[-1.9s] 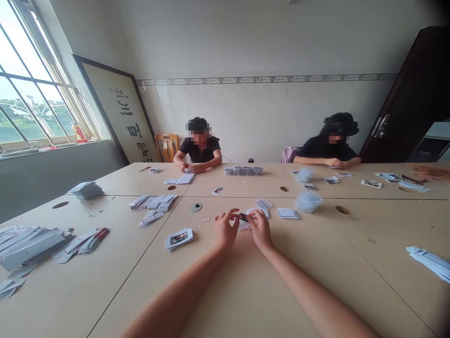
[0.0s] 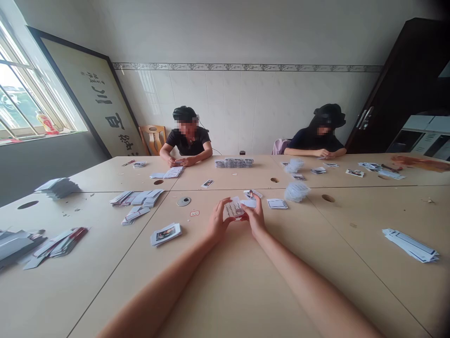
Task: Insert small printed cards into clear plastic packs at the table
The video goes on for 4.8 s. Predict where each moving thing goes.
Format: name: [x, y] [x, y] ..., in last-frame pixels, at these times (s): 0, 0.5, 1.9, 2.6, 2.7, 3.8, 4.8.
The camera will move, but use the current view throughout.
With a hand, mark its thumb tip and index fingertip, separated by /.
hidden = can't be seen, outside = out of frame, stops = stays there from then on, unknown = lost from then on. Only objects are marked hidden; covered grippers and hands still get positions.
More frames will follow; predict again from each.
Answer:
left hand: [231, 216]/[231, 202] [229, 214]/[231, 204] [234, 216]/[236, 210] [233, 213]/[236, 210] [233, 213]/[236, 211] [228, 217]/[234, 210] [229, 207]/[233, 205]
right hand: [241, 202]/[250, 193] [241, 203]/[249, 194] [239, 206]/[245, 196] [238, 207]/[253, 194] [238, 206]/[254, 194] [234, 209]/[251, 194] [242, 203]/[249, 194]

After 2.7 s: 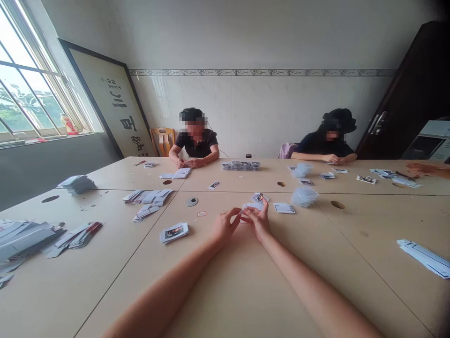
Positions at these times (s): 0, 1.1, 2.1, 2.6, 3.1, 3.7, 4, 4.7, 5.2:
left hand: [240, 215]/[243, 213] [235, 219]/[241, 212] [236, 209]/[239, 206] [241, 212]/[238, 204] [240, 214]/[234, 203] [240, 218]/[234, 208] [243, 216]/[234, 207] [239, 215]/[233, 211] [232, 209]/[230, 210]

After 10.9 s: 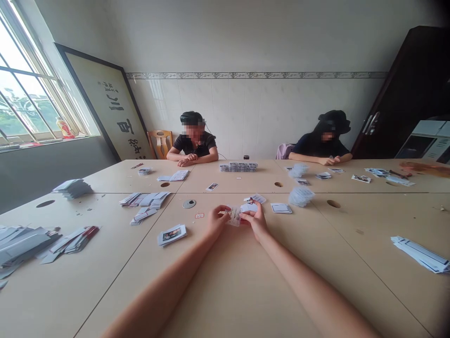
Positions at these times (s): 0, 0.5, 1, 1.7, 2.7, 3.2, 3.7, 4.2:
left hand: [231, 209]/[230, 210] [231, 209]/[231, 210] [231, 208]/[231, 209] [230, 208]/[230, 207] [233, 213]/[234, 207] [237, 218]/[235, 211] stops
right hand: [240, 213]/[250, 201] [240, 213]/[250, 201] [240, 213]/[250, 200] [239, 213]/[250, 201] [244, 210]/[254, 199] [245, 209]/[256, 198] [247, 206]/[257, 199] [248, 208]/[257, 199]

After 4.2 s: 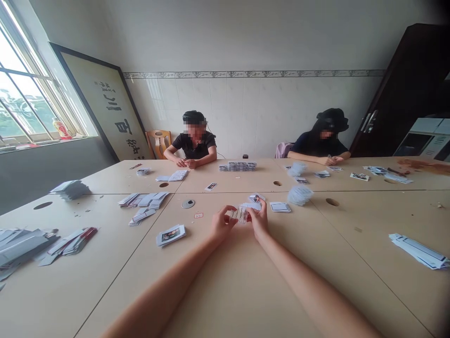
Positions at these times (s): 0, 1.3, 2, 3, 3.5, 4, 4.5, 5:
clear plastic pack: [239, 215] [237, 213] [238, 212] [238, 212] [238, 212] [237, 213] [230, 206] [236, 164]
small black printed card: [255, 198] [254, 197] [254, 195] [253, 196] [254, 197] [253, 198] [253, 197] [251, 207]
left hand: [237, 220]/[236, 213] [234, 216]/[232, 209] [236, 215]/[233, 210] [235, 215]/[233, 210] [236, 215]/[234, 210] [236, 216]/[234, 209] [235, 209]/[230, 202] [244, 165]/[237, 143]
right hand: [247, 207]/[256, 198] [245, 212]/[254, 197] [243, 209]/[254, 197] [245, 208]/[253, 197] [245, 209]/[254, 199] [244, 208]/[254, 198] [245, 206]/[254, 197] [245, 208]/[246, 205]

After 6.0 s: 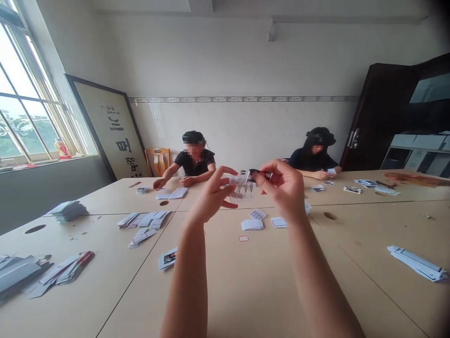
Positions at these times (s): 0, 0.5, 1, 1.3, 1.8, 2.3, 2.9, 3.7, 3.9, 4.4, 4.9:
clear plastic pack: [241, 186] [243, 194] [251, 197] [253, 196] [254, 196] [256, 198] [258, 198] stops
small black printed card: [259, 176] [254, 191] [258, 193] [265, 192] [264, 199] [267, 192] stops
left hand: [238, 184]/[238, 178] [242, 185]/[243, 181] [253, 193]/[249, 184] [253, 187]/[250, 183] [251, 191]/[248, 182] [253, 184]/[254, 184] [255, 183]/[256, 183] stops
right hand: [252, 174]/[260, 176] [250, 193]/[252, 192] [256, 190]/[258, 193] [263, 188]/[267, 190] [263, 196]/[265, 197] [267, 189]/[267, 192] [266, 188]/[267, 186] [266, 189]/[267, 187] stops

